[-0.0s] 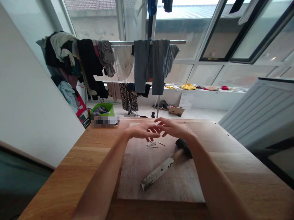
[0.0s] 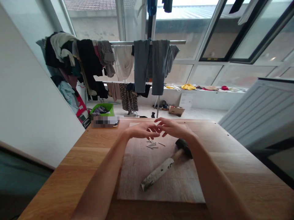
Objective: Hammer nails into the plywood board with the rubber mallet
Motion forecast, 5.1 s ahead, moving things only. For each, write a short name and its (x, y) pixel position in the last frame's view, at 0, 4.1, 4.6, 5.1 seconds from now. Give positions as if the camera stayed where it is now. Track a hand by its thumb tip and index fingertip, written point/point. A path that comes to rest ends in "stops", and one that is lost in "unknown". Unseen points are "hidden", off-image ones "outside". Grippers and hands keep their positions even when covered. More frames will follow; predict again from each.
rubber mallet: (168, 163) (174, 162) (160, 149) (118, 136)
left hand: (160, 136)/(160, 134) (164, 182)/(159, 171) (151, 155)/(149, 153) (115, 143)/(117, 147)

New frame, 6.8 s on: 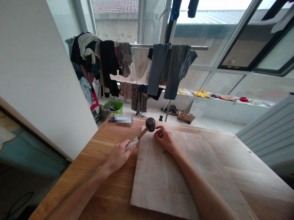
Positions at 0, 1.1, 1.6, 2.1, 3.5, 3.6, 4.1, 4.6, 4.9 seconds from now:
rubber mallet: (137, 138) (140, 138) (139, 138) (140, 140) (147, 137) (147, 137) (145, 138) (145, 138) (147, 139)
left hand: (134, 145)/(134, 146) (136, 146)/(137, 144) (136, 145)/(136, 144) (138, 147)/(137, 144) (143, 143)/(143, 142) (144, 142)/(143, 141) (143, 145)/(141, 143) stops
right hand: (156, 135)/(155, 130) (160, 134)/(159, 130) (165, 143)/(164, 142) (162, 134)/(160, 134) (169, 145)/(166, 145) (169, 150)/(166, 150) (169, 144)/(166, 143) (167, 135)/(166, 134) (165, 136)/(164, 136)

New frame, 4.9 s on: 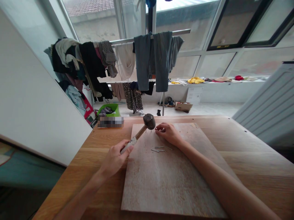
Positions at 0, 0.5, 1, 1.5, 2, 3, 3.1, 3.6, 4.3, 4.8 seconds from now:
rubber mallet: (136, 138) (141, 136) (143, 136) (137, 135) (137, 135) (137, 135) (139, 135) (148, 137) (144, 137) (144, 138)
metal nail: hidden hidden hidden hidden (166, 131) (160, 131) stops
left hand: (132, 145)/(133, 144) (138, 144)/(137, 143) (139, 144)/(139, 142) (135, 143)/(134, 141) (134, 143)/(134, 143) (134, 142)/(134, 142) (137, 142)/(136, 141) (145, 144)/(144, 143) (141, 145)/(140, 142) (141, 146)/(140, 142)
right hand: (157, 131)/(155, 131) (156, 132)/(157, 123) (157, 132)/(157, 122) (164, 146)/(160, 144) (171, 133)/(168, 133) (162, 131)/(160, 124) (162, 131)/(160, 124) (163, 132)/(161, 123) (171, 149)/(166, 142) (174, 132)/(171, 129)

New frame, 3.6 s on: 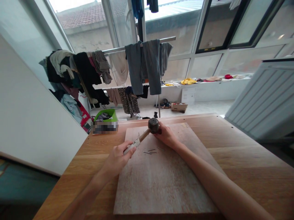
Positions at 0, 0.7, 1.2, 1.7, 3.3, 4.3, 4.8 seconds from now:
right hand: (156, 134)/(153, 126) (163, 149)/(157, 144) (165, 133)/(162, 131) (161, 132)/(156, 129) (160, 138)/(160, 136) (168, 131)/(166, 130) (168, 130)/(165, 130)

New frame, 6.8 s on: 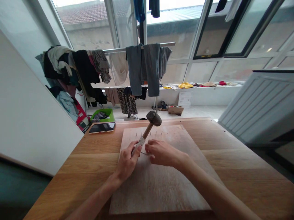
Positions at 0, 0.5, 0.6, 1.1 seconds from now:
metal nail: (161, 143) (169, 135) stops
right hand: (154, 155)/(149, 152) (171, 135)/(169, 132) (172, 135)/(169, 131) (171, 134)/(165, 128)

